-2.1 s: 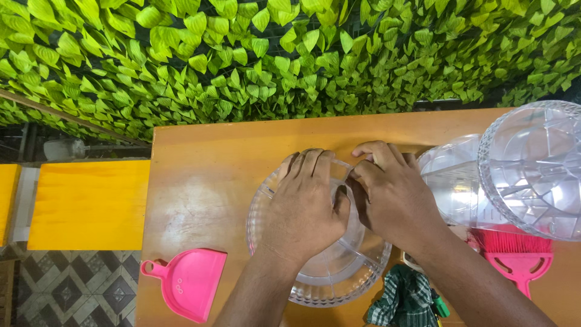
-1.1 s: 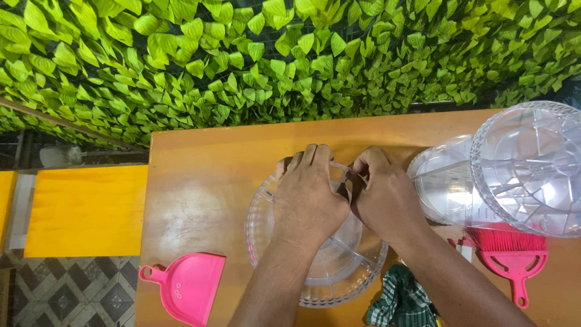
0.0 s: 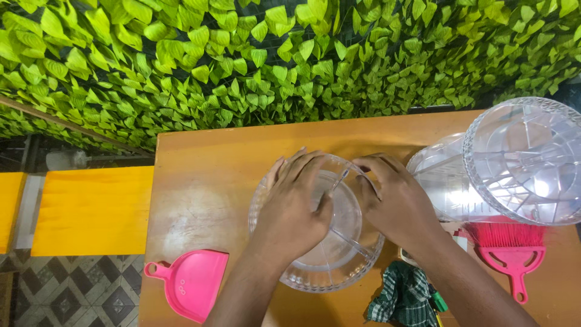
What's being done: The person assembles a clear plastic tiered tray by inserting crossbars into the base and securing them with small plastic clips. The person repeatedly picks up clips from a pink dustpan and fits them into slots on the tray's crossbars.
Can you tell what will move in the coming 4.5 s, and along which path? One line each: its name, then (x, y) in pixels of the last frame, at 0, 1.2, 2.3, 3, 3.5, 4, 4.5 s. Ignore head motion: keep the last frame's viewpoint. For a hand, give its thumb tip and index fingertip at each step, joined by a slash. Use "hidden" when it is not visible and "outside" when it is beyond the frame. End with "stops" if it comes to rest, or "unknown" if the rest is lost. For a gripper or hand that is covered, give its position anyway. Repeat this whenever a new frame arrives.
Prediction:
clear plastic tiered tray with crossbars: (317, 223) (327, 209) (327, 209) (327, 209) (327, 209) (325, 217) (309, 219)
small white plastic clip: hidden hidden hidden hidden hidden (378, 243) (363, 196)
left hand: (325, 196)/(319, 157) (165, 304)/(150, 284) (191, 314)/(172, 293) (190, 293)/(182, 274) (279, 272)/(275, 252) (270, 197)/(263, 168) (264, 231)/(243, 204)
right hand: (361, 180)/(358, 161) (180, 297)/(177, 277) (180, 291)/(178, 279) (246, 290)/(245, 284) (370, 254)/(371, 245) (381, 247)/(381, 238) (369, 199)/(367, 190)

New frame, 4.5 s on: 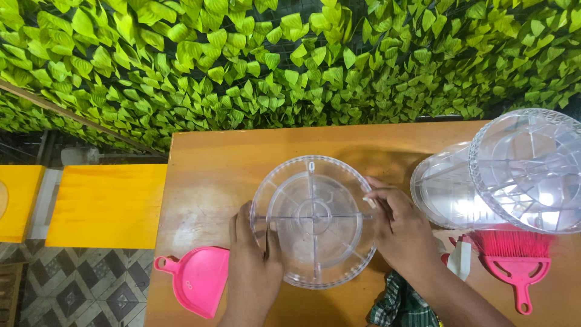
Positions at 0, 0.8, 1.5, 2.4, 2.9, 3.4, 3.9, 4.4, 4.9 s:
small white plastic clip: (369, 200) (364, 187) hidden (354, 193) (361, 188) (365, 186) stops
left hand: (271, 230)/(252, 203) (268, 253)/(238, 224) (319, 236)/(323, 198) (323, 235)/(321, 194) (361, 238)/(348, 217) (360, 229)/(347, 220) (361, 227)/(349, 219) (361, 226)/(349, 218) (346, 220)/(345, 210)
right hand: (375, 203)/(373, 194) (365, 187)/(365, 180) (355, 201)/(359, 197) (355, 194)/(361, 192) (358, 195)/(368, 185) (360, 192)/(368, 184) (362, 193)/(365, 182) (363, 197)/(368, 184) (360, 194)/(368, 188)

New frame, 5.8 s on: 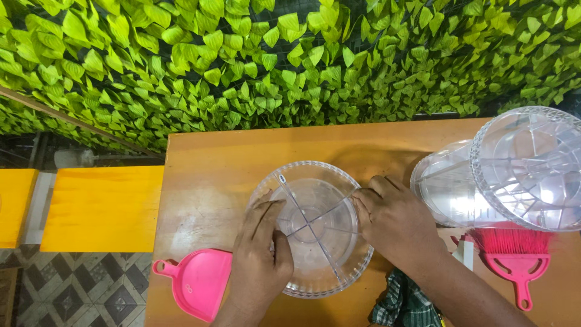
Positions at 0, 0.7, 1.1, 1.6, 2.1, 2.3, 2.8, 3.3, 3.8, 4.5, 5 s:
left hand: (273, 232)/(277, 201) (280, 237)/(284, 213) (280, 238)/(284, 212) (280, 239)/(284, 214) (279, 239)/(284, 215) (279, 239)/(285, 216) (279, 238)/(284, 216) (282, 239)/(283, 219) (280, 240)/(282, 221) stops
right hand: (357, 206)/(357, 197) (360, 210)/(356, 196) (368, 223)/(354, 200) (367, 230)/(356, 205) (355, 205)/(356, 201) (351, 203)/(356, 199) (363, 216)/(361, 205) (365, 219)/(362, 210) (371, 228)/(361, 201) (373, 231)/(364, 207) (374, 238)/(374, 224)

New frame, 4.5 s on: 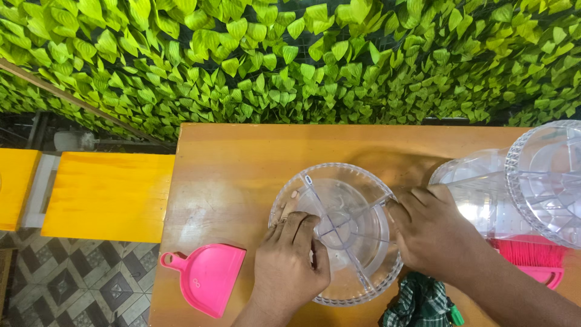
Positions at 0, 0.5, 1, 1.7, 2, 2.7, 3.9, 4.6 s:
clear plastic tiered tray with crossbars: (336, 233) (335, 233) (338, 233) (339, 233) (341, 232) (340, 230) (356, 210) (356, 210)
left hand: (312, 240)/(313, 222) (310, 240)/(312, 222) (311, 239)/(313, 222) (312, 239)/(313, 220) (312, 239)/(312, 220) (311, 239)/(312, 219) (198, 294)/(186, 268) (196, 317)/(189, 300)
right hand: (405, 235)/(396, 210) (404, 242)/(404, 228) (410, 251)/(415, 232) (408, 252)/(412, 227) (405, 243)/(405, 211) (411, 236)/(403, 211) (228, 308)/(217, 280) (194, 292)/(196, 281)

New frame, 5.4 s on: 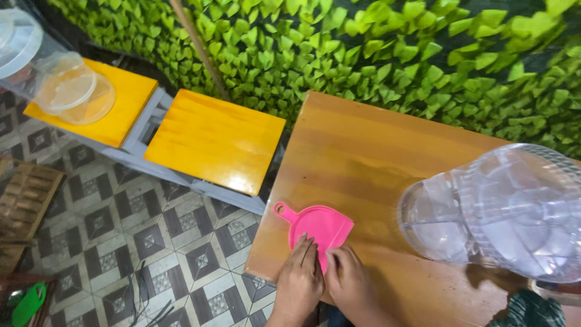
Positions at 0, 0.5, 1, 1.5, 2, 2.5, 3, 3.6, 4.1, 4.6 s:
clear plastic tiered tray with crossbars: (499, 213) (499, 213) (499, 228) (485, 221) (462, 222) (464, 220) (476, 216) (469, 217) stops
small white plastic clip: hidden hidden outside outside (542, 169) (579, 188) (570, 202) (557, 204) (572, 201) (568, 202)
left hand: (314, 261)/(314, 245) (462, 286)/(474, 274) (481, 206)/(463, 172) (475, 242)/(451, 220) (467, 292)/(410, 266) (441, 284)/(395, 258) outside (580, 250)/(575, 227) (562, 252)/(552, 235) (571, 250)/(557, 227)
right hand: (331, 259)/(331, 253) (557, 320)/(555, 312) outside outside (564, 170)/(550, 162) outside outside outside outside outside

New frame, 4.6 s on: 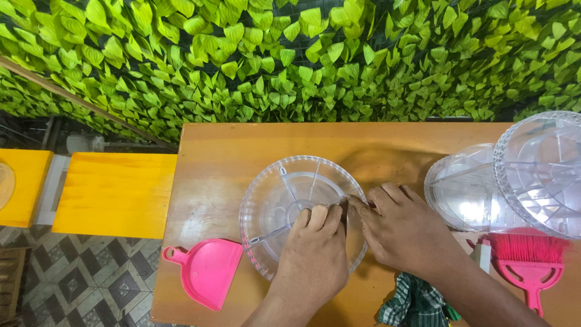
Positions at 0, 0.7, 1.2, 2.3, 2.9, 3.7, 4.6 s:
clear plastic tiered tray with crossbars: (304, 223) (303, 222) (304, 222) (299, 221) (307, 225) (303, 210) (289, 217)
left hand: (337, 250)/(331, 229) (338, 250)/(333, 228) (339, 259)/(330, 238) (336, 255)/(333, 220) (265, 239)/(250, 205) (263, 252)/(272, 243) (200, 290)/(197, 272)
right hand: (365, 228)/(355, 199) (365, 231)/(352, 196) (377, 247)/(379, 227) (368, 232)/(362, 200) (365, 235)/(353, 219) (359, 181)/(350, 166) (234, 281)/(232, 261)

